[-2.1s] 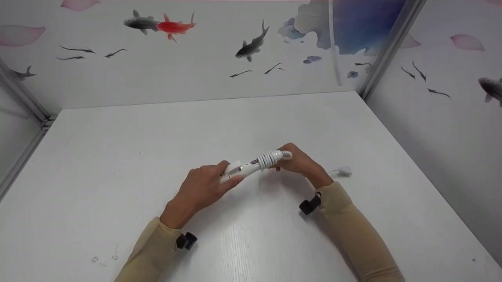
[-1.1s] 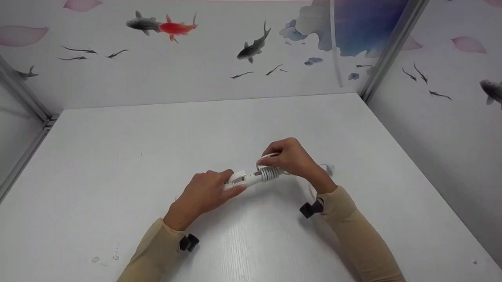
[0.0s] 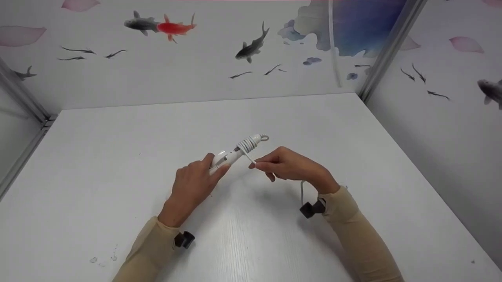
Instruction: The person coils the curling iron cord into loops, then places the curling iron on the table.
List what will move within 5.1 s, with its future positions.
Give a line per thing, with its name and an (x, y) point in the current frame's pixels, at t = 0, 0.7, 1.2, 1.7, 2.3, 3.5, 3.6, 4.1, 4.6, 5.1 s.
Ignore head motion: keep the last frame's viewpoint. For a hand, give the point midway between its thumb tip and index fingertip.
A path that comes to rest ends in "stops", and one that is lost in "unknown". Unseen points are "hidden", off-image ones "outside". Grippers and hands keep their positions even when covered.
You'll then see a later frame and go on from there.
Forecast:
white curling iron with cord: (232, 156) (227, 146) (240, 154) (250, 168) (254, 183) (235, 157) (234, 156) (235, 155) (243, 162) (250, 171)
left hand: (225, 168) (223, 159) (233, 167) (241, 177) (245, 190) (229, 167) (227, 166) (229, 165) (236, 171) (240, 180)

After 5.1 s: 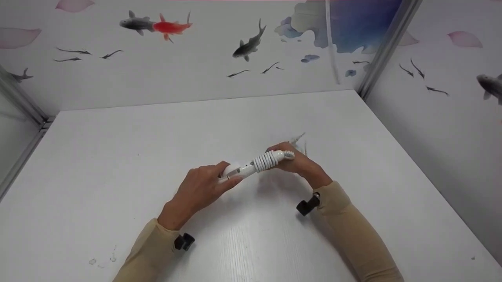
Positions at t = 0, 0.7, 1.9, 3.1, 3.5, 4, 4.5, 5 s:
white curling iron with cord: (248, 170) (252, 179) (248, 181) (238, 169) (235, 164) (234, 162) (237, 160) (241, 162)
left hand: (238, 179) (241, 187) (239, 189) (229, 179) (227, 174) (226, 171) (228, 171) (231, 173)
right hand: (267, 167) (267, 161) (258, 158) (257, 164) (255, 168) (259, 179) (263, 178) (261, 170)

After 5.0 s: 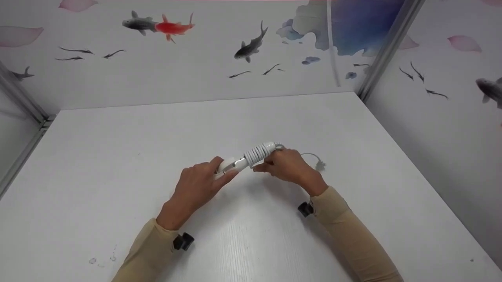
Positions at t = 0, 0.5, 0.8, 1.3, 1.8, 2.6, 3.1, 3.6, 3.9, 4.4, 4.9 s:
white curling iron with cord: (242, 162) (244, 165) (248, 173) (251, 182) (253, 184) (246, 176) (239, 167) (237, 164) stops
left hand: (232, 173) (234, 176) (238, 182) (242, 189) (243, 192) (238, 185) (232, 177) (230, 174) (230, 170) stops
right hand: (262, 171) (266, 165) (271, 163) (265, 163) (263, 163) (255, 165) (252, 165) (255, 169) (254, 171) (256, 178) (260, 179)

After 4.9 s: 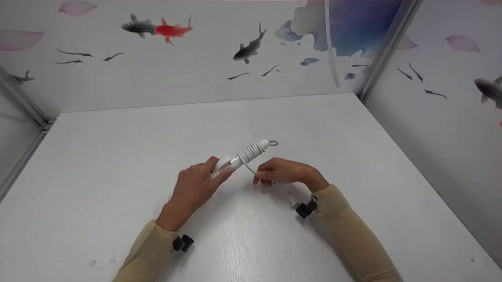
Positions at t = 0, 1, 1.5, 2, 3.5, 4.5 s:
white curling iron with cord: (236, 161) (245, 171) (249, 183) (251, 190) (234, 169) (232, 162)
left hand: (230, 171) (236, 180) (240, 190) (242, 196) (228, 180) (225, 172)
right hand: (259, 180) (268, 168) (263, 168) (262, 171) (249, 170) (250, 181)

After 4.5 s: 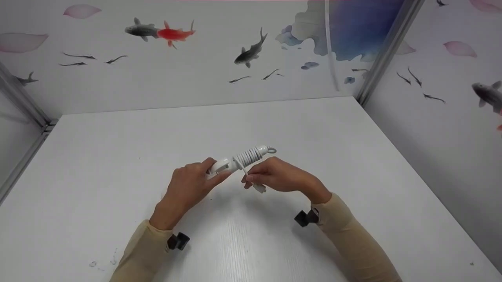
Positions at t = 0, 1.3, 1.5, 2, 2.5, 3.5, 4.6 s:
white curling iron with cord: (233, 164) (240, 171) (242, 176) (246, 189) (247, 199) (242, 186) (239, 188)
left hand: (226, 174) (233, 181) (233, 185) (236, 195) (239, 204) (234, 193) (232, 194)
right hand: (251, 183) (251, 185) (253, 187) (258, 187) (254, 184) (250, 168) (249, 172)

